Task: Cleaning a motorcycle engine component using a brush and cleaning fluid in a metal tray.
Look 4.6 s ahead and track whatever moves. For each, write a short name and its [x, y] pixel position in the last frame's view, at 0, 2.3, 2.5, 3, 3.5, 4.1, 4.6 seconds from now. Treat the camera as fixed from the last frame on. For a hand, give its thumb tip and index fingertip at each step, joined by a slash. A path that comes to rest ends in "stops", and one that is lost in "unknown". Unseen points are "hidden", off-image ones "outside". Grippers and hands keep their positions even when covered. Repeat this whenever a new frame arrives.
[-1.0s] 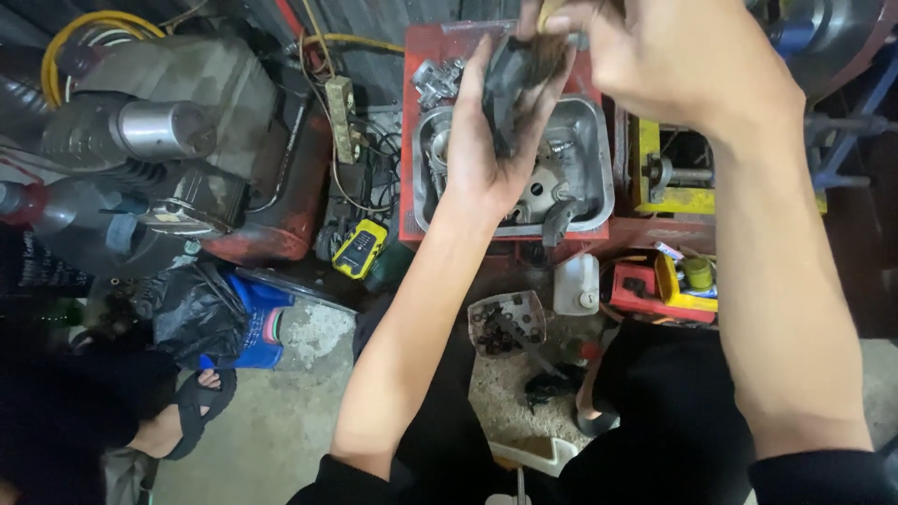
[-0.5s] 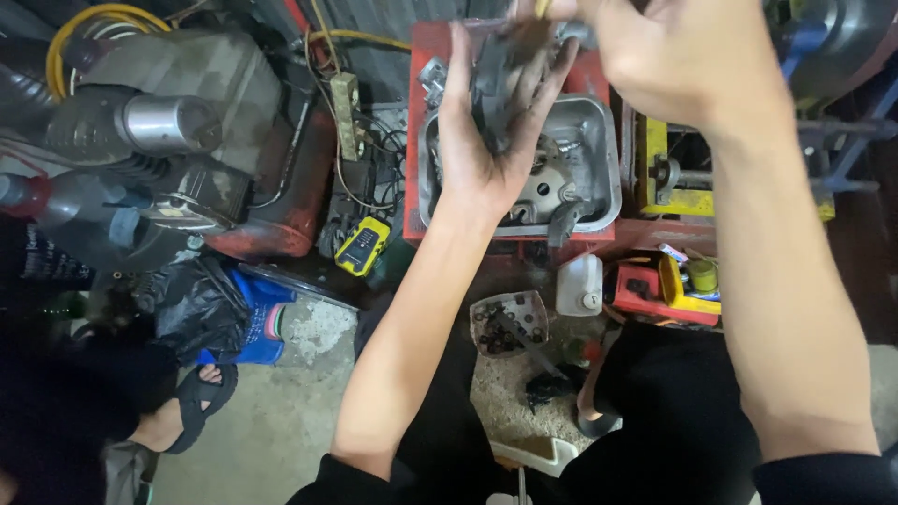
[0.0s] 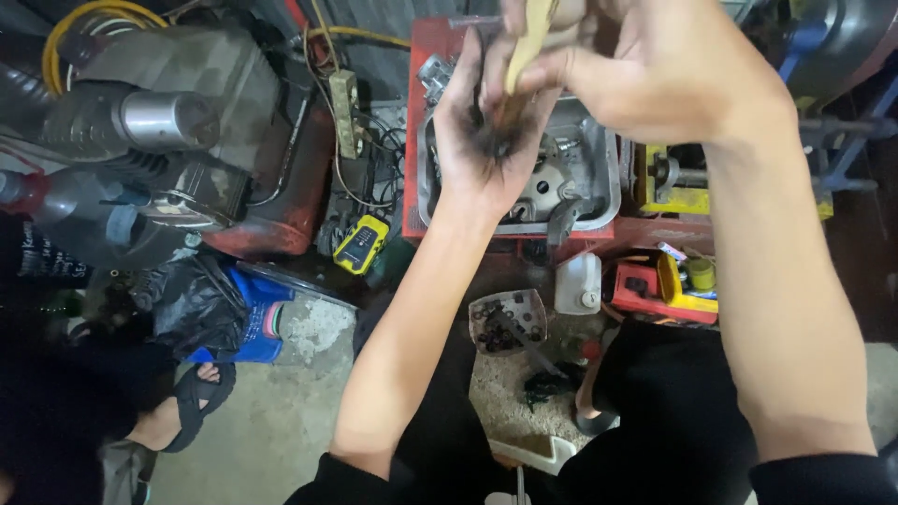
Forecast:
paintbrush with red-tipped wooden handle: [526, 49] [506, 31] [518, 90] [533, 69] [490, 45] [551, 70] [662, 39]
dark curved clutch shoe: [487, 112] [487, 115] [483, 119] [464, 117] [484, 122] [494, 130] [531, 121]
left hand: [472, 38]/[523, 19] [474, 66]/[503, 33] [471, 66]/[520, 28] [443, 74]/[496, 37] [453, 80]/[526, 62] [425, 82]/[529, 63] [456, 78]/[561, 58]
right hand: [520, 67]/[522, 71] [544, 86]/[481, 92] [513, 121]/[498, 102] [525, 85]/[508, 60] [499, 50]/[471, 60] [546, 94]/[527, 67] [632, 49]/[644, 31]

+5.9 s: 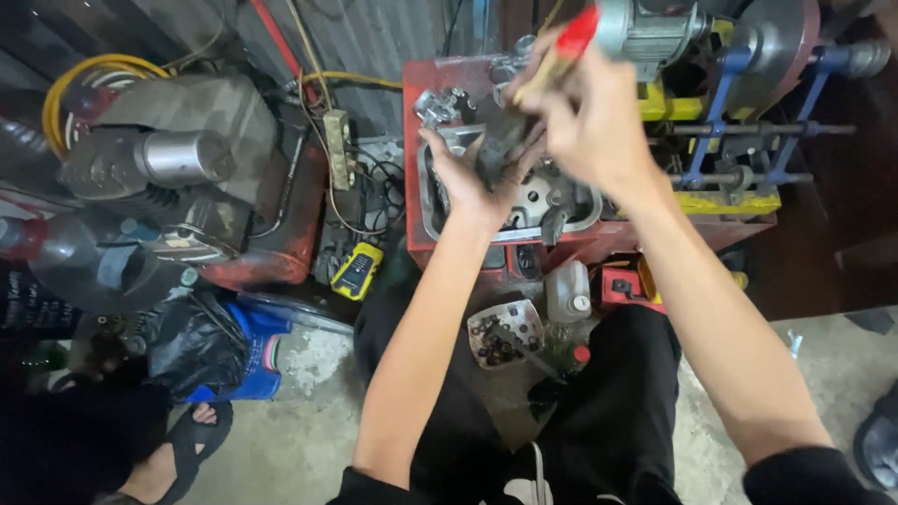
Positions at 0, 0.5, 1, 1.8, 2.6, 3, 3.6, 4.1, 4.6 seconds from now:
paintbrush with red-tipped wooden handle: [543, 73] [577, 112] [566, 90] [560, 83] [578, 125] [584, 88] [579, 82] [620, 61] [603, 71]
dark curved clutch shoe: [497, 146] [506, 142] [508, 134] [498, 139] [504, 135] [507, 140] [514, 139] stops
left hand: [419, 125]/[525, 102] [441, 116]/[538, 89] [442, 113]/[529, 93] [424, 119]/[520, 95] [422, 122]/[523, 84] [433, 126]/[497, 66] [449, 137]/[521, 113] [425, 124]/[500, 98] [426, 127]/[492, 94]
right hand: [542, 99]/[526, 79] [568, 115]/[551, 110] [589, 99]/[558, 98] [563, 82]/[548, 76] [558, 103]/[564, 111] [571, 80]/[584, 68] [566, 77]/[572, 59] [585, 63]/[610, 52] [593, 71]/[595, 62]

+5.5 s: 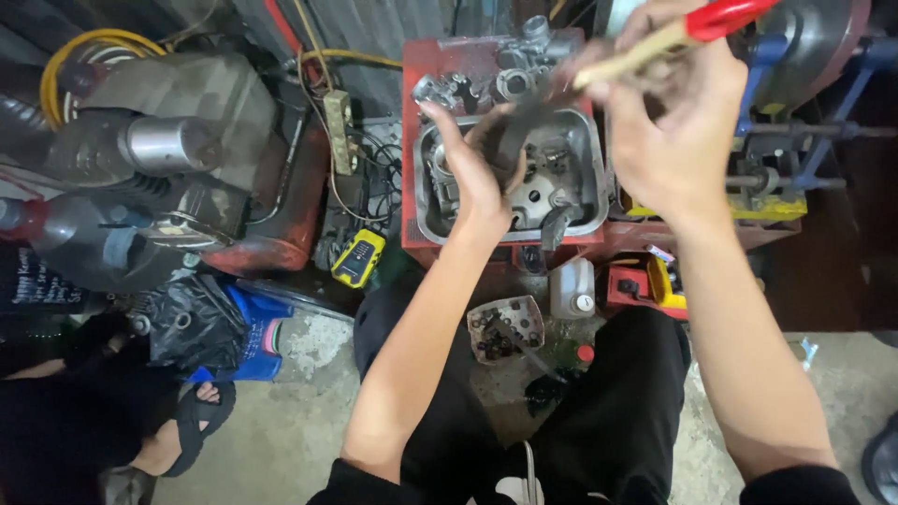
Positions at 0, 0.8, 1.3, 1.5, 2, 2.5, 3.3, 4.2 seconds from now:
paintbrush with red-tipped wooden handle: [631, 58] [594, 55] [591, 44] [581, 69] [575, 82] [606, 85] [610, 58] [587, 104]
left hand: [425, 107]/[526, 115] [416, 104]/[515, 110] [423, 108]/[516, 118] [421, 106]/[512, 116] [460, 87]/[541, 117] [500, 94]/[530, 110] [514, 105]/[545, 100] [503, 102]/[542, 80]
right hand: [590, 68]/[608, 52] [552, 71]/[576, 49] [569, 64]/[577, 46] [564, 80]/[569, 53] [564, 82]/[571, 60] [568, 104]/[578, 82] [587, 66]/[598, 58] [553, 106]/[575, 94]

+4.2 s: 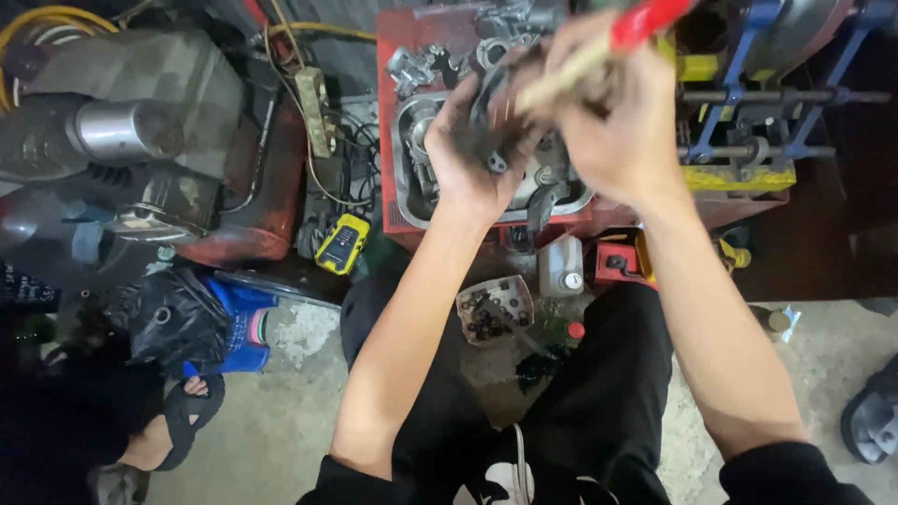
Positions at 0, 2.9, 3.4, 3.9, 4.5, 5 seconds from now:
paintbrush with red-tipped wooden handle: [565, 76] hidden [609, 43] [607, 5] [607, 38] [591, 73]
dark curved clutch shoe: [485, 112] [528, 86] [529, 93] [524, 116] [507, 118] [503, 114]
left hand: [477, 77]/[518, 52] [551, 113]/[527, 57] [560, 120]/[542, 58] [518, 84]/[553, 76] [497, 82]/[536, 62] [494, 79]/[538, 56]

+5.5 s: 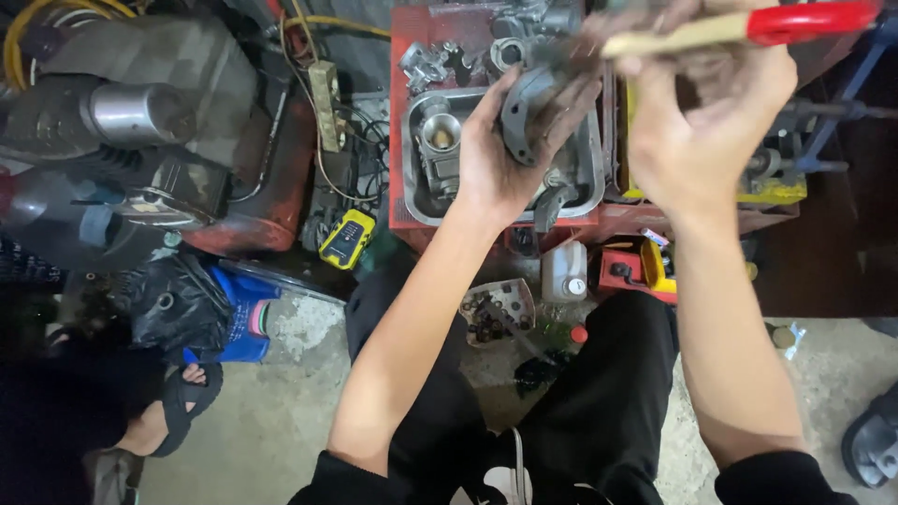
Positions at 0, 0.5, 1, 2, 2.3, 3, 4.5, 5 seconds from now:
paintbrush with red-tipped wooden handle: [673, 38] [640, 30] [692, 55] [599, 183] [656, 24] [646, 52] [642, 84] [595, 163]
left hand: [514, 73]/[556, 56] [513, 65]/[568, 48] [514, 69]/[572, 59] [433, 95]/[553, 75] [437, 96]/[544, 73] [435, 94]/[531, 67] [436, 98]/[532, 65] [422, 106]/[528, 72]
right hand: [617, 27]/[656, 28] [607, 38]/[643, 15] [649, 34]/[711, 15] [587, 163]/[565, 161] [648, 31]/[634, 9] [598, 36]/[623, 37] [612, 69]/[622, 66] [571, 150]/[564, 156]

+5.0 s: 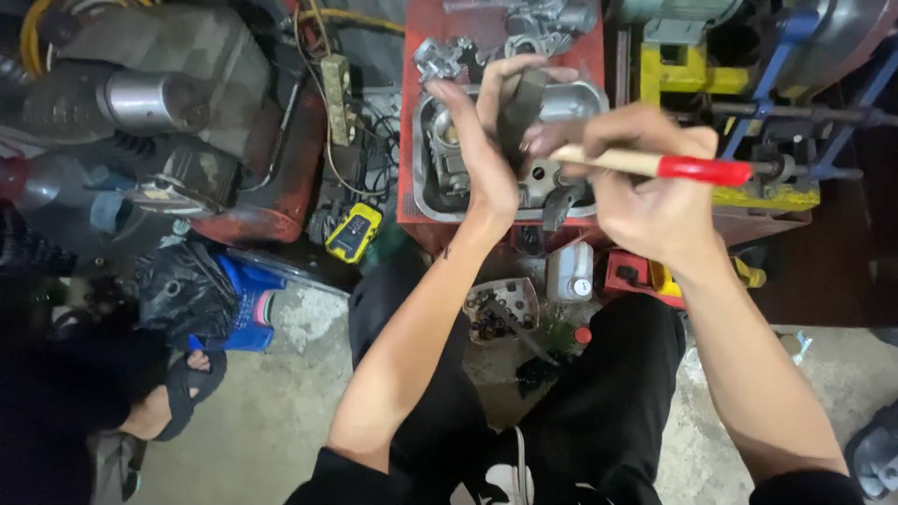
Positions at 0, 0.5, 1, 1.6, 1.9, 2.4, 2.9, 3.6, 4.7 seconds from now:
paintbrush with red-tipped wooden handle: [610, 160] [650, 80] [655, 27] [784, 85] [806, 157] [859, 182] [861, 206] [834, 203] [812, 112]
dark curved clutch shoe: [521, 112] [522, 110] [524, 118] [545, 117] [531, 143] [531, 143] [531, 143] [531, 143] hidden
metal carburetor with round flange: [523, 46] [523, 46] [523, 46] [523, 46] [523, 46] [523, 46] hidden hidden [530, 136]
left hand: [438, 97]/[546, 66] [437, 92]/[547, 67] [440, 77]/[551, 67] [573, 124]/[559, 97] [597, 166]/[599, 134] [588, 146]/[598, 137] [598, 143]/[596, 132] unknown
right hand: [586, 146]/[580, 152] [623, 64]/[637, 71] [617, 27]/[616, 45] [732, 72]/[783, 61] [745, 143]/[800, 141] [826, 174]/[880, 164] [841, 205]/[890, 187] [805, 204]/[861, 189] [781, 106]/[848, 88]

